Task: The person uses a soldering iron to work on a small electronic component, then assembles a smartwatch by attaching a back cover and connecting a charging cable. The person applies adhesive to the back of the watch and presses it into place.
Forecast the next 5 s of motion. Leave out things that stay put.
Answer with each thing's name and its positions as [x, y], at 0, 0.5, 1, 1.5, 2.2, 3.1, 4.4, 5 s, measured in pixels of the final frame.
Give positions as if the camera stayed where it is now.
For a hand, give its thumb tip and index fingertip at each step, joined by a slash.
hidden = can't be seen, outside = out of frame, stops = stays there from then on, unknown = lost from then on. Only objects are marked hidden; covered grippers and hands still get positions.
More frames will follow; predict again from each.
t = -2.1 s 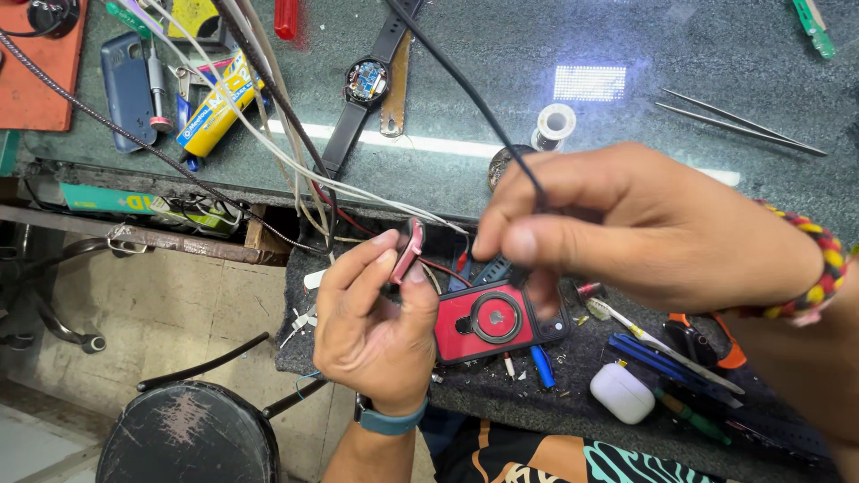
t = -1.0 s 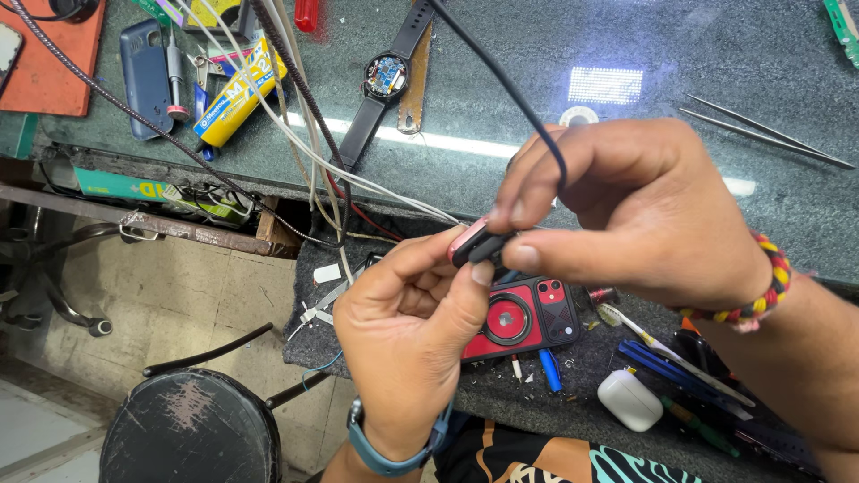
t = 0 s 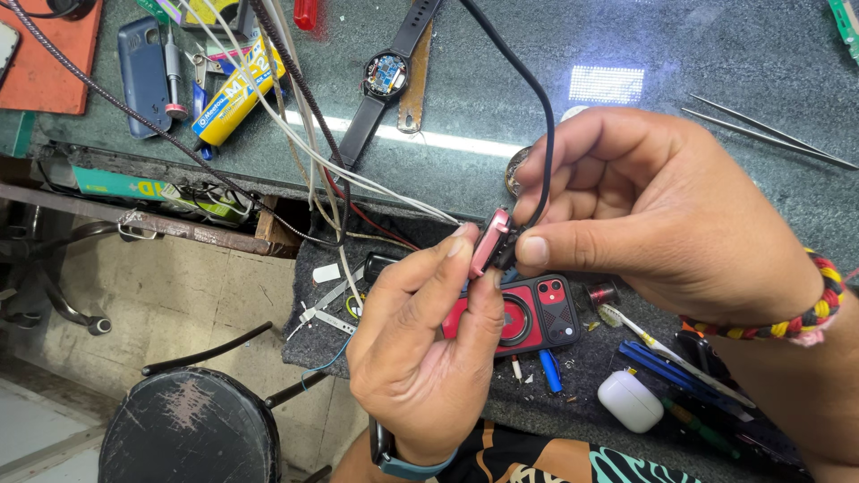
pink square smartwatch body: [491, 243] [497, 246] [492, 243] [502, 250] [500, 250] [509, 258] [500, 262] [564, 299]
black charging cable: [541, 97] [535, 104] [530, 104] [512, 108] [507, 115] [504, 118] [552, 95] [401, 25]
left hand: [491, 274]/[461, 239] [492, 276]/[470, 243] [502, 288]/[487, 264] [498, 290]/[512, 270] [507, 300]/[504, 275] [512, 300]/[498, 276] [506, 294]/[482, 266] [558, 327]/[544, 293]
right hand: [546, 244]/[537, 179] [547, 250]/[537, 189] [547, 254]/[544, 199] [566, 252]/[565, 200] [559, 253]/[554, 206] [556, 262]/[546, 214] [590, 209]/[583, 167] [592, 322]/[570, 285]

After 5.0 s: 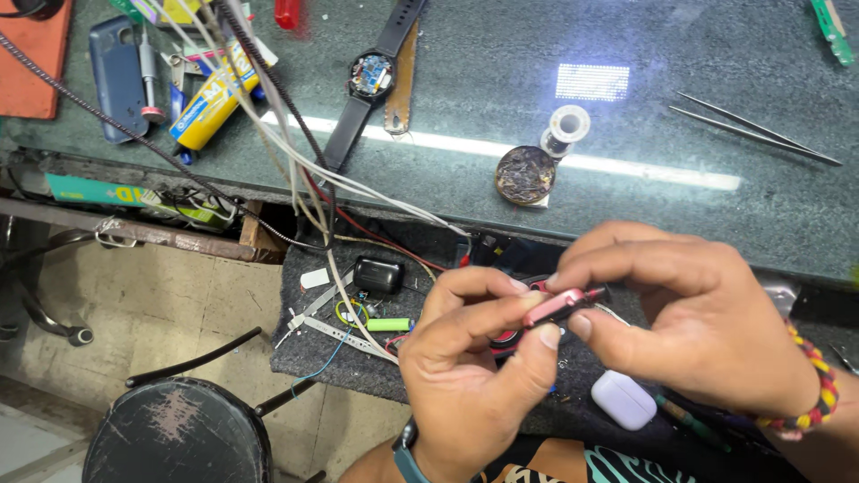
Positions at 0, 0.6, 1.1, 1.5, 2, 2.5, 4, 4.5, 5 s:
pink square smartwatch body: [557, 307] [653, 341] [719, 356] [700, 338] [687, 351] [686, 356] [678, 351] [692, 353] [663, 345]
left hand: [552, 336]/[537, 302] [651, 367]/[651, 327] [703, 377]/[686, 311] [692, 357]/[669, 290] [695, 370]/[662, 302] [697, 374]/[663, 306] [688, 367]/[657, 298] [690, 361]/[693, 319] [661, 351]/[648, 300]
right hand: [585, 330]/[562, 293] [672, 357]/[659, 334] [745, 371]/[722, 346] [728, 335]/[706, 320] [709, 350]/[694, 346] [700, 363]/[692, 345] [698, 364]/[686, 342] [708, 365]/[697, 347] [696, 357]/[675, 326]

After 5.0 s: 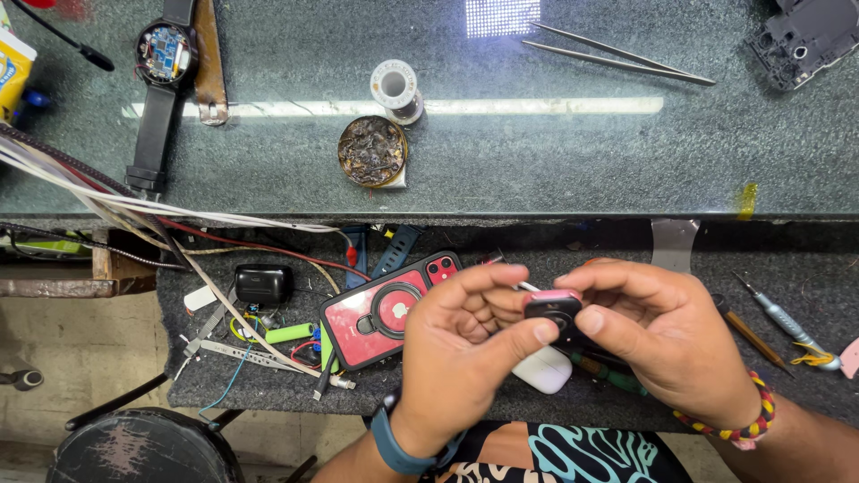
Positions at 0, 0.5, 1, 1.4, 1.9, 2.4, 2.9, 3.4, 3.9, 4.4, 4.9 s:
pink square smartwatch body: [553, 314] [551, 309] [570, 334] [570, 339] [545, 317] [516, 223] [540, 179] [537, 151] stops
yellow Meetoo glue tube: [12, 78] [12, 78] [12, 78] [12, 78] [12, 78] [12, 78] [12, 78] [12, 78] [12, 78] outside outside
left hand: [541, 330]/[524, 274] [534, 319]/[538, 265] [564, 343]/[556, 318] [570, 358]/[562, 318] [551, 329]/[544, 301] [509, 248]/[484, 176] [539, 190]/[513, 63] [549, 173]/[500, 8] outside outside outside
right hand: [588, 318]/[568, 287] [559, 375]/[577, 299] [584, 350]/[599, 320] [590, 355]/[595, 321] [571, 334]/[562, 302] [553, 321]/[535, 284] [542, 354]/[522, 321] [545, 344]/[525, 305] [553, 333]/[534, 282] [556, 322]/[538, 273] [553, 320]/[534, 273]

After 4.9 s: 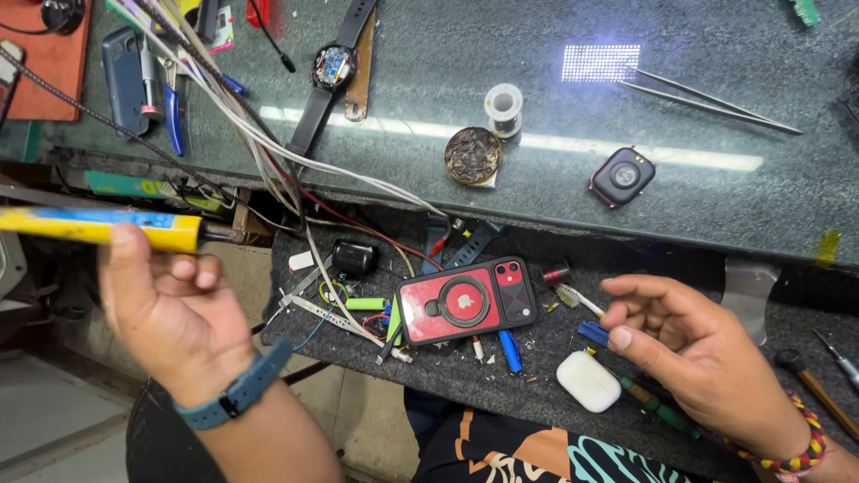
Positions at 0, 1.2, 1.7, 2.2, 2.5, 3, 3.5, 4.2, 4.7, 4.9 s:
yellow Meetoo glue tube: [101, 225] [672, 354] [667, 286] [656, 299] [673, 324] [671, 296] [725, 268] outside outside outside
left hand: [109, 226]/[127, 224] [638, 362]/[648, 285] [605, 301]/[598, 225] [595, 313]/[589, 236] [563, 287]/[582, 220] [590, 297]/[595, 227] [580, 264]/[540, 192] [616, 268]/[622, 228] [624, 252]/[637, 219] [663, 237]/[671, 168]
right hand: [620, 339]/[607, 293] [706, 349]/[655, 275] [741, 296]/[708, 246] [759, 344]/[687, 243] [834, 381]/[667, 293] [747, 311]/[693, 273] [839, 291]/[747, 248] outside outside outside

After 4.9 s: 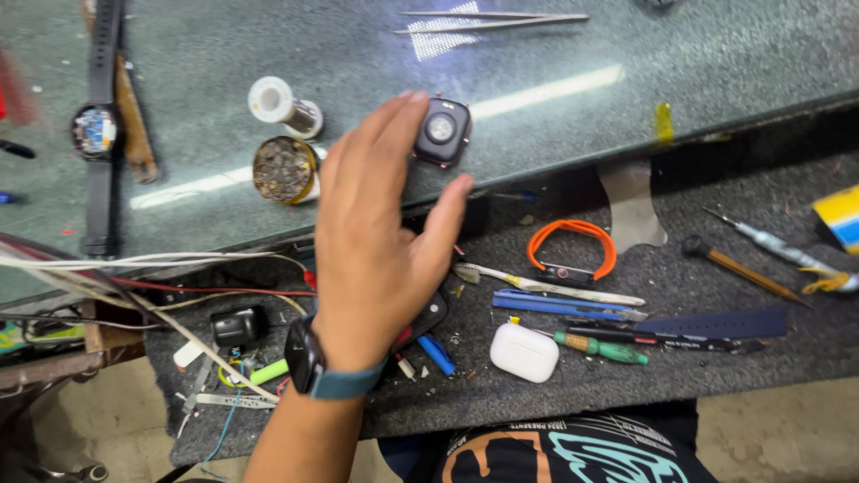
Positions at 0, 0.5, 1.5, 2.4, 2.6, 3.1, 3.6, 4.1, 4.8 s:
pink square smartwatch body: [442, 130] [443, 128] [450, 152] [451, 151] [452, 152] [451, 151] stops
yellow Meetoo glue tube: [840, 219] [706, 73] [640, 111] [625, 104] [624, 111] [626, 105] [624, 101] [623, 102] [651, 103]
left hand: [465, 182]/[420, 112] [432, 173]/[408, 29] [430, 178]/[424, 65] [431, 175]/[412, 74] [430, 176]/[410, 74] [431, 175]/[409, 67] [431, 178]/[409, 61] [431, 173]/[407, 59] [437, 198]/[404, 76]
right hand: [819, 198]/[810, 182] [789, 18]/[744, 13] [670, 97]/[666, 42] [648, 106]/[654, 46] [640, 111]/[646, 53] [649, 106]/[655, 51] [647, 104]/[646, 49] [639, 109]/[644, 55] [690, 94]/[695, 56]

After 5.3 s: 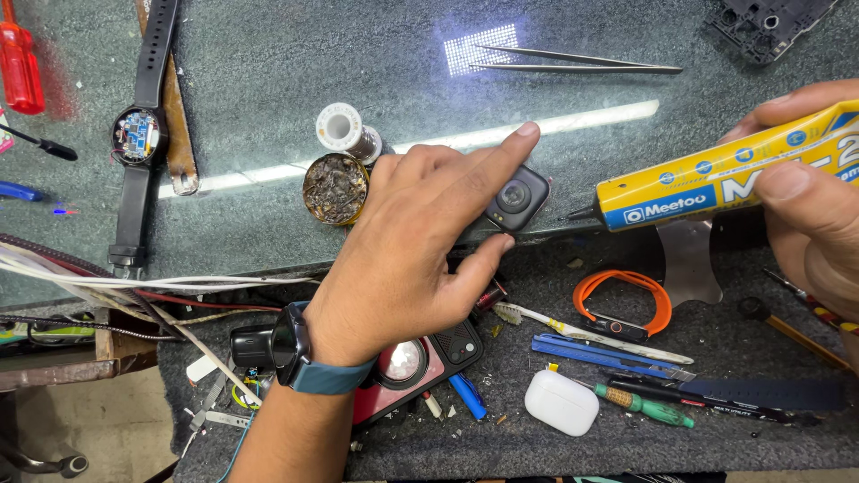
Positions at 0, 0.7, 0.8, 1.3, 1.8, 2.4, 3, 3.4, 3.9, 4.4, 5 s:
pink square smartwatch body: [517, 197] [513, 212] [512, 214] [515, 213] [519, 216] [517, 216] [519, 218] [520, 218] [519, 219] [518, 220] [517, 194]
yellow Meetoo glue tube: [725, 176] [692, 304] [681, 317] [678, 328] [681, 321] [711, 200] [712, 193] [713, 186] [714, 176] [715, 171] [743, 134]
left hand: [500, 249]/[529, 128] [511, 261]/[514, 135] [503, 258]/[512, 137] [511, 259]/[514, 137] [511, 259]/[522, 148] [512, 262]/[518, 142] [512, 264]/[519, 143] [512, 264]/[519, 143] [510, 262]/[517, 140] [510, 262]/[517, 139] [548, 262]/[493, 124]
right hand: [766, 179]/[767, 118] [723, 277]/[656, 246] [713, 291]/[647, 258] [711, 298]/[643, 269] [707, 304]/[645, 271] [743, 206]/[739, 144] [740, 196]/[745, 135] [746, 193]/[741, 133] [741, 182]/[743, 127] [741, 181]/[742, 132] [827, 141]/[823, 97]

